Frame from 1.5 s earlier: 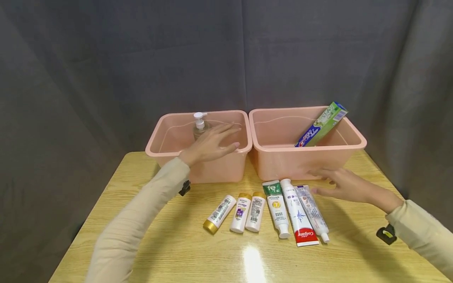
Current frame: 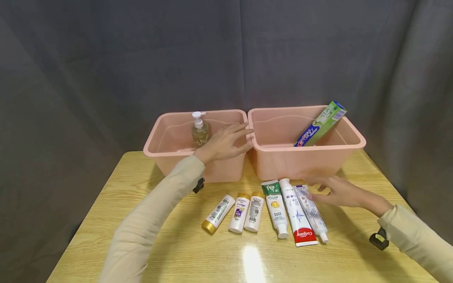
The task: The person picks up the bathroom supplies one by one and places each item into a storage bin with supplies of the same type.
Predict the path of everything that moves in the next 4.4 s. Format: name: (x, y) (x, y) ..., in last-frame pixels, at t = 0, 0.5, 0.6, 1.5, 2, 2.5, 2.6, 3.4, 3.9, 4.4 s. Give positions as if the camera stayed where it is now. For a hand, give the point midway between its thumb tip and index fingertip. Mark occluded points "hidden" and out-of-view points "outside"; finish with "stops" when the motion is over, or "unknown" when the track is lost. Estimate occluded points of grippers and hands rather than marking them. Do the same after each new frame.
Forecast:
right hand: (303, 186) (302, 187) (301, 188) (301, 192) (300, 191) (297, 191) stops

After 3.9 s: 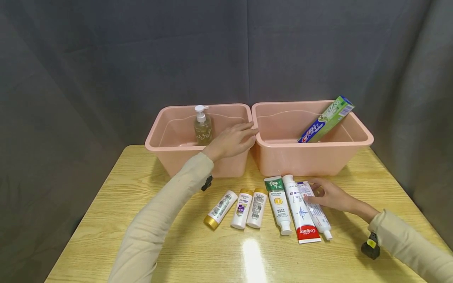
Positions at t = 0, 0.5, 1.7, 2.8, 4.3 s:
right hand: (301, 189) (301, 192) (304, 197) (308, 193) (311, 187)

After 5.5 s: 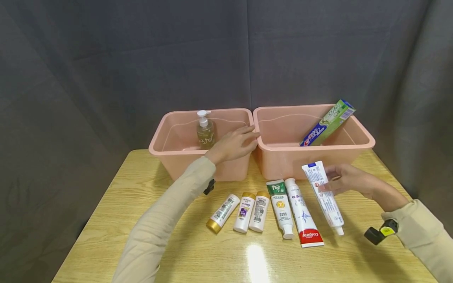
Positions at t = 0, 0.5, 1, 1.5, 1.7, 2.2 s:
white toothpaste tube with blue print: (324, 197) (321, 192) (318, 186) (317, 179) (317, 176) (317, 164)
right hand: (312, 180) (311, 177) (309, 172) (310, 166) (309, 161) (310, 150)

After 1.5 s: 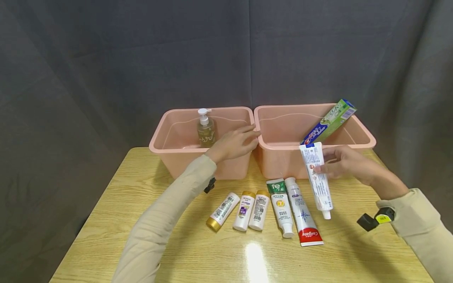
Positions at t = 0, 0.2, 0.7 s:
white toothpaste tube with blue print: (317, 178) (317, 175) (317, 164)
right hand: (310, 165) (310, 160) (311, 150)

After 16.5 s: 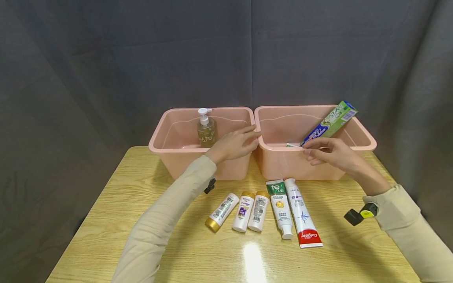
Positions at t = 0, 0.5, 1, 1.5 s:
right hand: (301, 150) (303, 154) (304, 159) (304, 162)

